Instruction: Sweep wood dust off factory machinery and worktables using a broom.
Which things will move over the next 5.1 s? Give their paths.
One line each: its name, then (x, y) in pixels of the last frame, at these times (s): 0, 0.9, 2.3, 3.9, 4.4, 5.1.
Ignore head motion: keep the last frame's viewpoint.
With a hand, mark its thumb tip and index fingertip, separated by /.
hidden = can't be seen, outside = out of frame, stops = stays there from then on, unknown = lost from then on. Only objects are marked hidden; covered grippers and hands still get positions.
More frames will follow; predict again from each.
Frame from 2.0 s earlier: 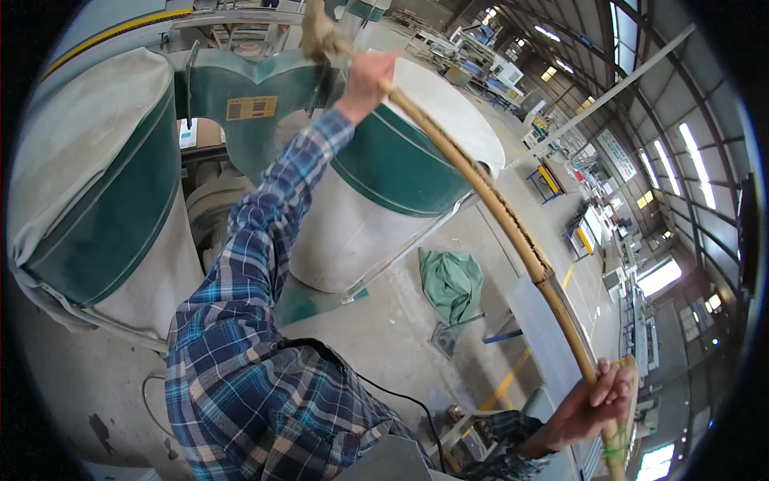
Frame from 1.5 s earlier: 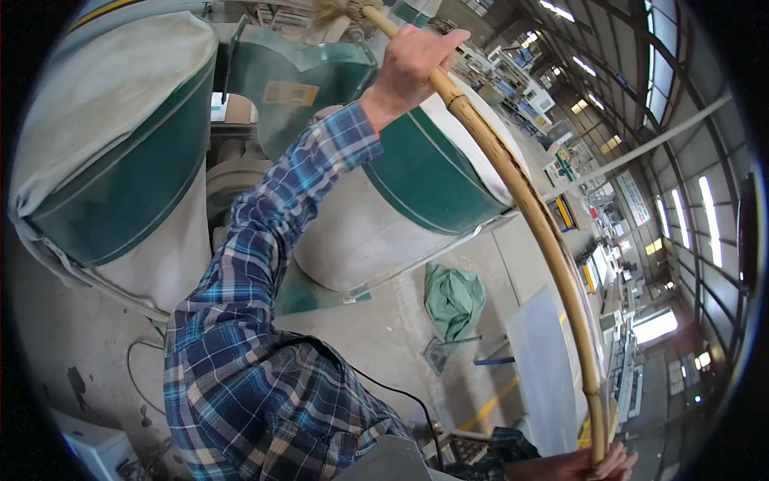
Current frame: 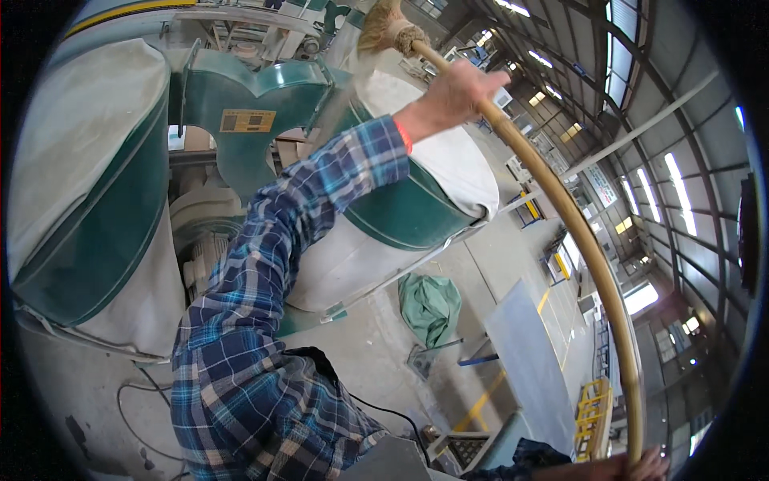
straw broom with bamboo handle: (541, 171) (548, 89) (514, 277) (549, 278) (537, 334) (412, 387)
left hand: (493, 92)/(491, 88) (469, 64)/(493, 48) (468, 207)/(473, 203) (537, 243)/(555, 231) (525, 305)/(547, 297) (388, 359)/(404, 350)

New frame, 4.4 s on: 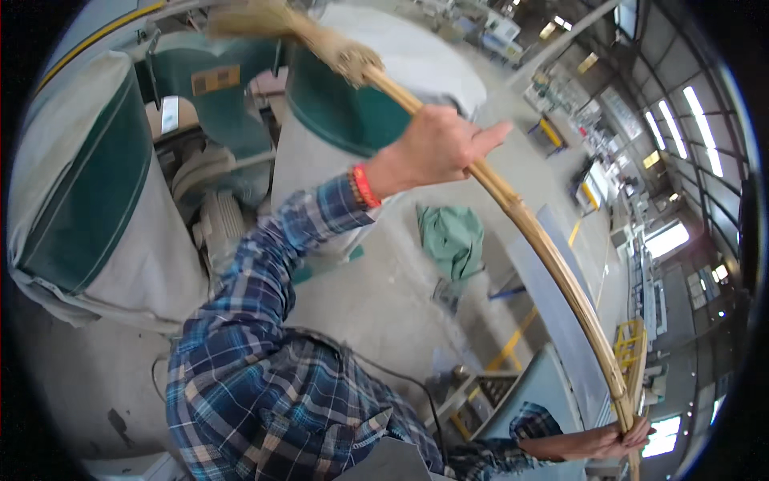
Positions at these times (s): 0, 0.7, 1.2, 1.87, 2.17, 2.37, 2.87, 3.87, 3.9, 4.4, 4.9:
straw broom with bamboo handle: (511, 204) (380, 297) (418, 209) (293, 173) (271, 194) (236, 218) (238, 100) (269, 221) (265, 221) (246, 197) (287, 161)
left hand: (476, 156)/(506, 139) (344, 262)/(362, 249) (387, 153)/(399, 149) (289, 128)/(304, 111) (276, 178)/(290, 170) (255, 201)/(271, 180) (277, 78)/(282, 62) (279, 211)/(278, 211) (280, 213)/(280, 211) (253, 194)/(260, 181) (296, 163)/(301, 160)
right hand: (647, 449)/(630, 451) (560, 407)/(558, 397) (565, 441)/(551, 442) outside (534, 457)/(476, 449) outside unknown

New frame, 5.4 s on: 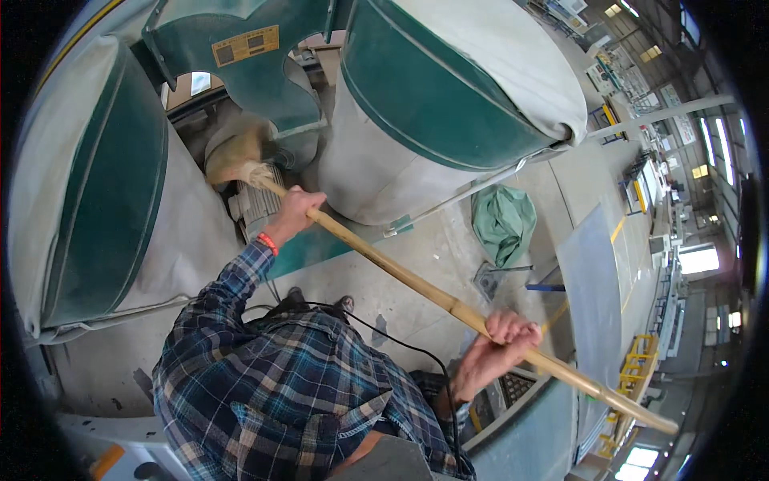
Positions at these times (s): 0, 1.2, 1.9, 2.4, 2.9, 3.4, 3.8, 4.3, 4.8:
straw broom with bamboo handle: (367, 249) (451, 231) (301, 144) (270, 185) (215, 130) (136, 125) (145, 113) (133, 123) (220, 148)
left hand: (323, 210)/(319, 207) (392, 198)/(390, 194) (278, 130)/(276, 128) (251, 187)/(253, 182) (214, 145)/(213, 135) (178, 116)/(174, 100) (173, 120)/(171, 114) (174, 108)/(172, 97) (224, 133)/(224, 122)
right hand: (542, 339)/(529, 333) (604, 330)/(587, 323) (472, 222)/(444, 222) (465, 167)/(433, 157) (230, 50)/(247, 47) unknown

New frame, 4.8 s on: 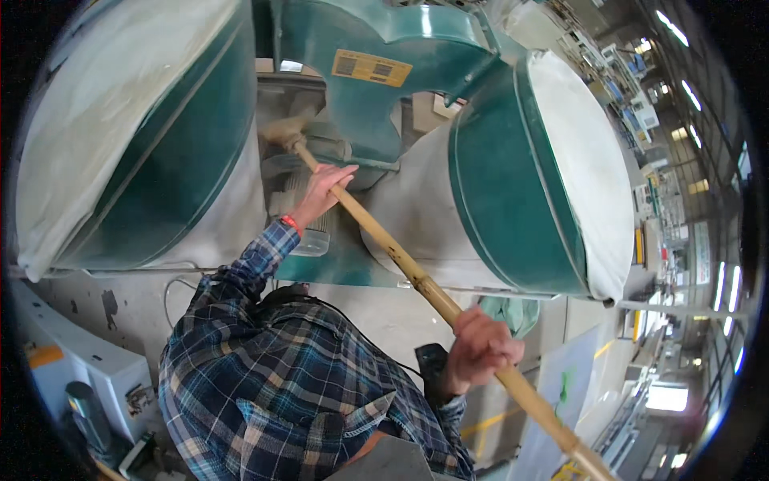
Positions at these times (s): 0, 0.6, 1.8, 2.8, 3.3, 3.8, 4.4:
straw broom with bamboo handle: (379, 233) (497, 344) (525, 426) (467, 384) (507, 419) (477, 426) (445, 405)
left hand: (349, 180)/(354, 169) (447, 280)/(461, 274) (501, 363)/(513, 359) (450, 359)/(447, 356) (491, 383)/(501, 377) (441, 391)/(443, 391) (406, 351)/(412, 344)
right hand: (499, 354)/(486, 342) (565, 445)/(560, 435) outside (476, 401)/(473, 401) outside (563, 478)/(560, 473) (536, 463)/(534, 459)

